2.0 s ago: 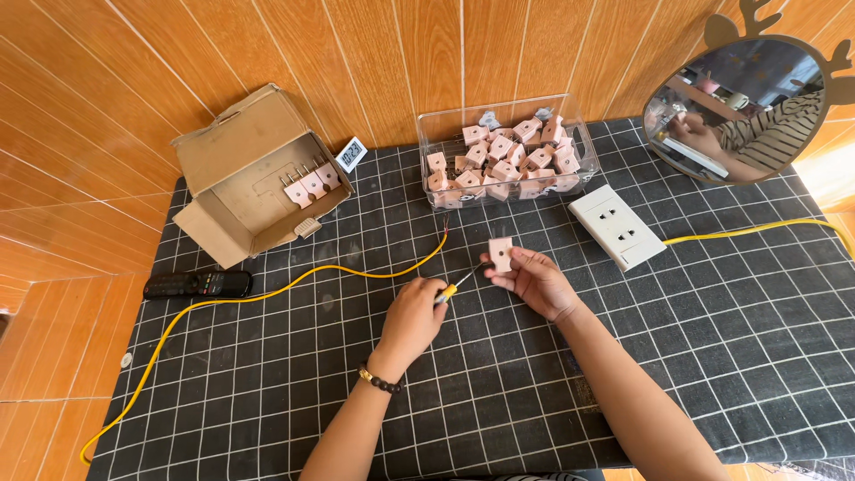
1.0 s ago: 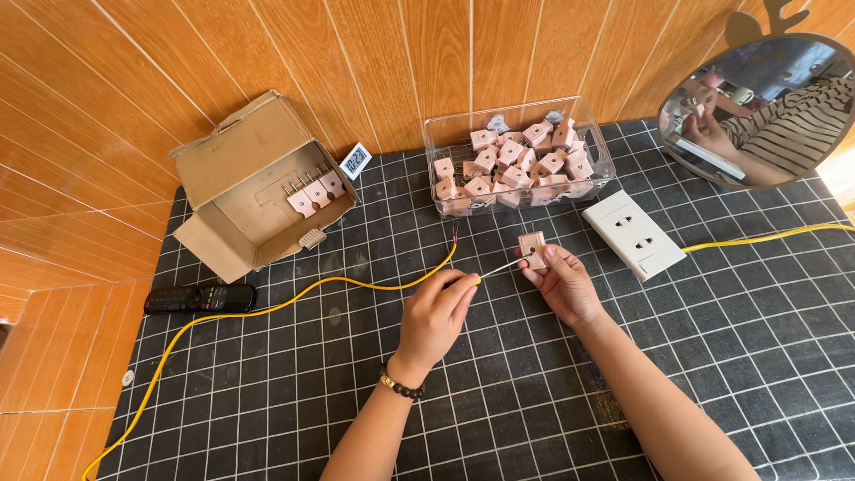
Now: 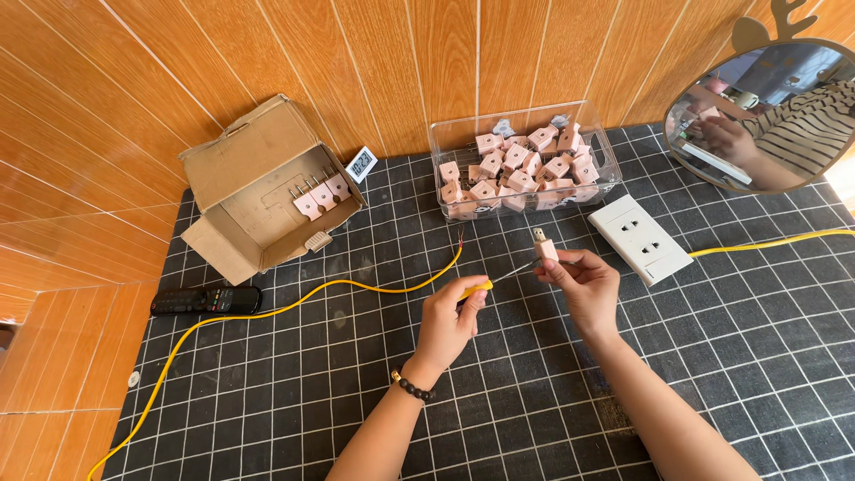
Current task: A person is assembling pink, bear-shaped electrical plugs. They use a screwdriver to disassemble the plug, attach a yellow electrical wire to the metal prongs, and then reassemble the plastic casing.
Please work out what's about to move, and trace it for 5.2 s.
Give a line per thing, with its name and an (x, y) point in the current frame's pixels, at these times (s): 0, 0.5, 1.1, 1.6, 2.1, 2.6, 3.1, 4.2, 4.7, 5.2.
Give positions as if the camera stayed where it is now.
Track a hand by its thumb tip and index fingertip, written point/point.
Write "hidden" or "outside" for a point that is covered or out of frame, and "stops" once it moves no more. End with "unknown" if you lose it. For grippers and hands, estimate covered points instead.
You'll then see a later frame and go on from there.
yellow-handled screwdriver: (486, 285) (478, 281) (477, 286) (475, 281) (476, 282) (475, 281) (472, 286) (476, 283) (468, 281) (480, 282)
pink plug body: (546, 251) (539, 257) (536, 258) (536, 257) (536, 257) (533, 260) (530, 262) (535, 259) stops
left hand: (479, 291)/(485, 281) (462, 281)/(475, 278) (469, 285)/(474, 285) (471, 285)/(473, 272) (475, 287)/(479, 274) (467, 281)/(472, 278) (464, 279)/(470, 282) (473, 285)/(478, 273) (460, 275)/(464, 277) (479, 288)/(479, 278)
right hand: (544, 263)/(549, 255) (536, 268)/(542, 257) (534, 267)/(539, 256) (533, 267)/(539, 258) (533, 266)/(539, 260) (530, 268)/(537, 261) (528, 269)/(534, 263) (532, 265)/(538, 259) (529, 274)/(549, 242) (554, 249)/(545, 260)

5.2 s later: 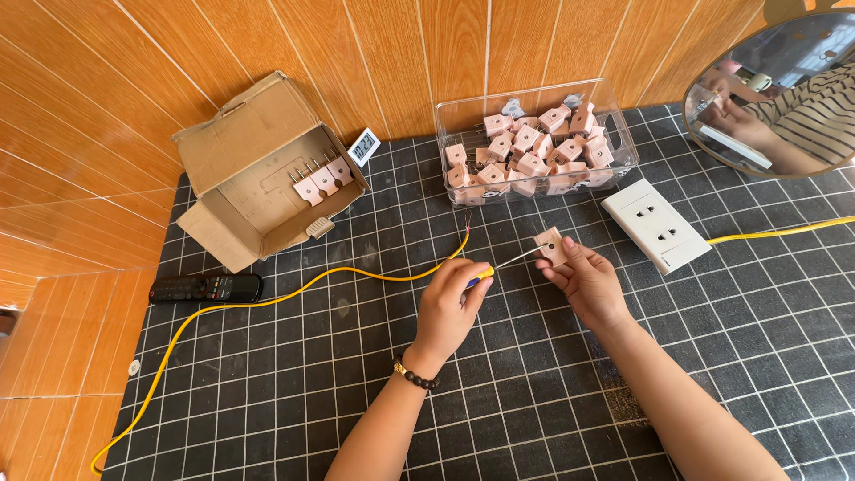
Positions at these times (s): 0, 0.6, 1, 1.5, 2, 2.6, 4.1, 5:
pink plug body: (552, 246) (550, 244) (551, 245) (546, 249) (548, 247) (554, 242) (597, 235) (597, 235)
left hand: (488, 278)/(488, 268) (488, 284)/(502, 276) (486, 279)/(490, 263) (475, 270)/(484, 268) (487, 278)/(489, 265) (472, 269)/(480, 274) (476, 268)/(476, 264) (470, 265)/(471, 260)
right hand: (565, 237)/(555, 248) (557, 244)/(555, 245) (549, 252)/(553, 245) (546, 254)/(550, 247) (547, 253)/(552, 246) (546, 252)/(560, 236) (544, 266)/(540, 255) (524, 272)/(533, 238)

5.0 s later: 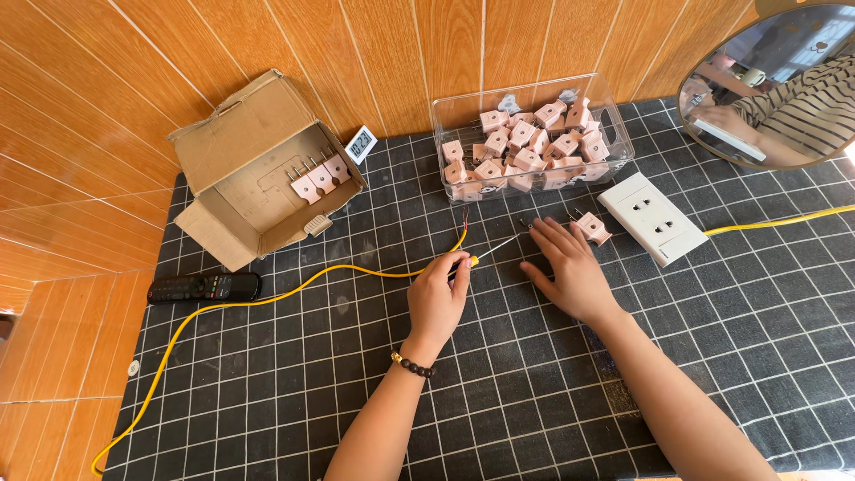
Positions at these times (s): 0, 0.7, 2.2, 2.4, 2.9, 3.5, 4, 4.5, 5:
pink plug body: (593, 228) (585, 228) (534, 266) (534, 266) (534, 266) (532, 262) (538, 259) (548, 254) (584, 236)
right hand: (521, 267)/(530, 233) (571, 243)/(586, 217) (569, 238)/(569, 219) (560, 239)/(561, 231) (526, 280)/(540, 254) (529, 270)/(524, 254) (532, 265)/(546, 249) (542, 266)/(557, 244) (525, 280)/(513, 265)

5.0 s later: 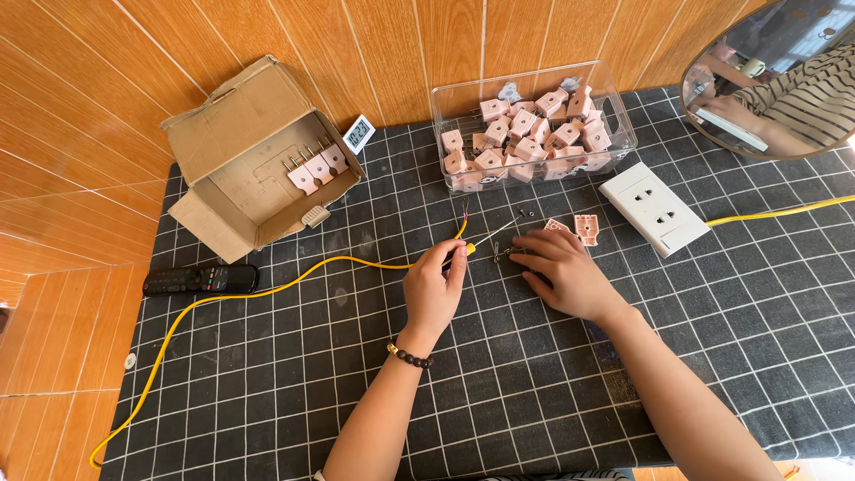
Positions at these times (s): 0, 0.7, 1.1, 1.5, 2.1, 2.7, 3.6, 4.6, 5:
yellow-handled screwdriver: (470, 247) (471, 247) (472, 248) (473, 250) (480, 259) stops
metal plug prong: (509, 251) (529, 261) (515, 272) (515, 271) (543, 242) stops
left hand: (463, 248)/(464, 243) (463, 248)/(466, 244) (464, 248)/(465, 243) (465, 249)/(467, 244) (483, 262)/(479, 253) stops
right hand: (526, 272)/(514, 257) (536, 268)/(524, 250) (525, 276)/(518, 270) (524, 275)/(517, 265) (549, 237)/(541, 234) stops

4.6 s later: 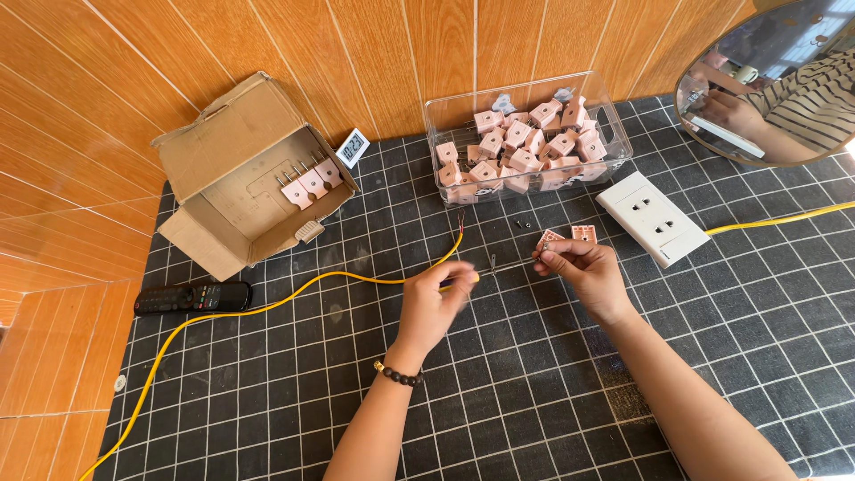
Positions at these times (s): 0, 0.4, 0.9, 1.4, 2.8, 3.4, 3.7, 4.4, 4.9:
yellow-handled screwdriver: (474, 277) (474, 276) (458, 270) (460, 270) (463, 274) (466, 272) stops
metal plug prong: (542, 251) (541, 253) (532, 254) hidden hidden (522, 273) stops
metal plug prong: (493, 263) (493, 263) (493, 263) (493, 263) (500, 288) (536, 254) stops
left hand: (474, 276)/(476, 267) (473, 277)/(474, 263) (443, 261)/(457, 269) (443, 260)/(458, 268) (450, 263)/(461, 268) (468, 270)/(467, 269) stops
right hand: (542, 253)/(539, 247) (545, 250)/(541, 244) (536, 260)/(533, 253) (513, 293)/(497, 271) (511, 289)/(503, 288) (545, 255)/(540, 248) (548, 254)/(539, 241) stops

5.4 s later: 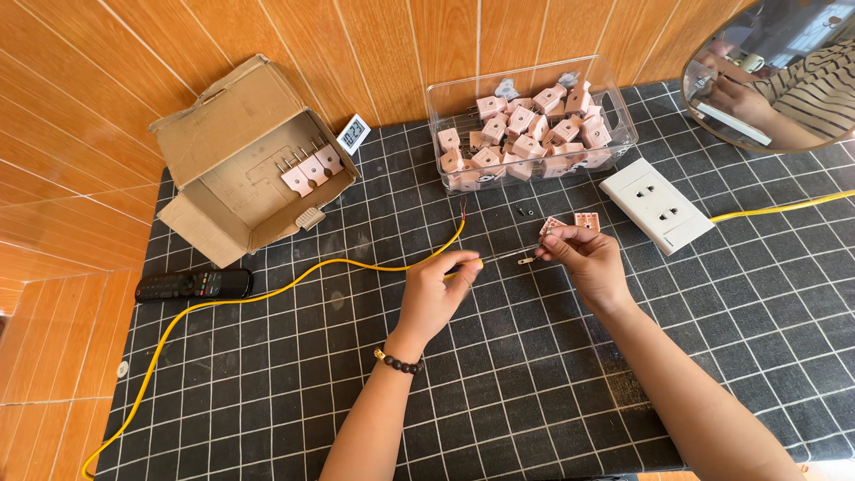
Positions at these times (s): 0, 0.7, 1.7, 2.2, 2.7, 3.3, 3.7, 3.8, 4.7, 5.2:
yellow-handled screwdriver: (477, 263) (476, 264) (475, 261) (473, 262) (472, 259) (489, 276) (501, 308) stops
yellow electrical wire: (252, 298) (252, 298) (252, 298) (252, 298) (252, 298) (252, 298) (252, 298) (252, 298) (266, 311) (282, 325)
left hand: (478, 265)/(484, 255) (475, 259)/(476, 254) (474, 262)/(475, 250) (467, 251)/(469, 253) (472, 255)/(470, 253) (489, 271)/(489, 268) (503, 315)/(503, 305) (500, 302)/(500, 293) (465, 265)/(468, 253) (492, 290)/(500, 281)

